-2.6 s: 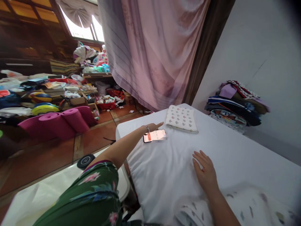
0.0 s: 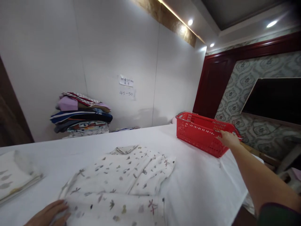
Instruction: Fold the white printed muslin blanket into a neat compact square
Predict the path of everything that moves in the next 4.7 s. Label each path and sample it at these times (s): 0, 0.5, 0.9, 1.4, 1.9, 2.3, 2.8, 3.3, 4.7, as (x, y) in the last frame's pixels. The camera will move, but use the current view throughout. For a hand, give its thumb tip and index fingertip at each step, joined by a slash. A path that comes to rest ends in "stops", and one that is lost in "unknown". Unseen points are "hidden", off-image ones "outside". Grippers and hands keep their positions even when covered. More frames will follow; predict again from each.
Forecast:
white muslin blanket with plant and animal print: (122, 188) (122, 188) (122, 188) outside outside outside (113, 217) (97, 219) (118, 162)
red plastic basket: (205, 133) (207, 136) (181, 149) stops
right hand: (216, 136)/(219, 132) (213, 136)/(215, 137) (180, 157)/(178, 152) (158, 198)/(154, 197) (139, 201)/(137, 176) (149, 189)/(147, 185) (154, 143)/(154, 147) (163, 161)/(163, 162) (157, 122)/(156, 125)

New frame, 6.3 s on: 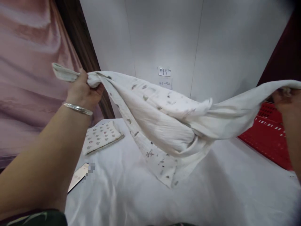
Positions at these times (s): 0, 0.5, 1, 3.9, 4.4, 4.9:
white muslin blanket with plant and animal print: (167, 126) (164, 140) (162, 149) (115, 109) (118, 145) (163, 164)

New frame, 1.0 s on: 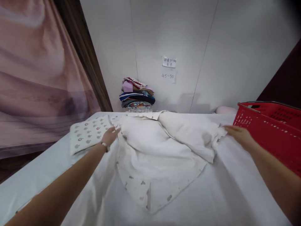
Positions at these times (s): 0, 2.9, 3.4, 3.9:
white muslin blanket with plant and animal print: (162, 151) (108, 103) (111, 148) (166, 182)
right hand: (228, 128)/(227, 126) (208, 137)/(201, 141) (176, 149)/(177, 146) outside

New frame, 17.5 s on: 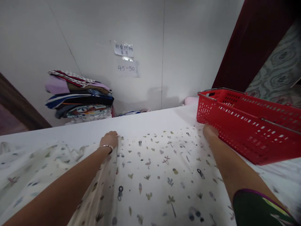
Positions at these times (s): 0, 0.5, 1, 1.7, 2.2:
white muslin blanket with plant and animal print: (146, 179) (142, 180) (139, 183) outside outside
left hand: (116, 136)/(117, 136) (117, 139)/(117, 137) (112, 144)/(114, 141) (186, 189)/(183, 187) (193, 203)/(184, 201)
right hand: (206, 127)/(207, 127) (203, 130)/(203, 130) (207, 124)/(208, 125) (190, 197)/(186, 174) (210, 187)/(205, 180)

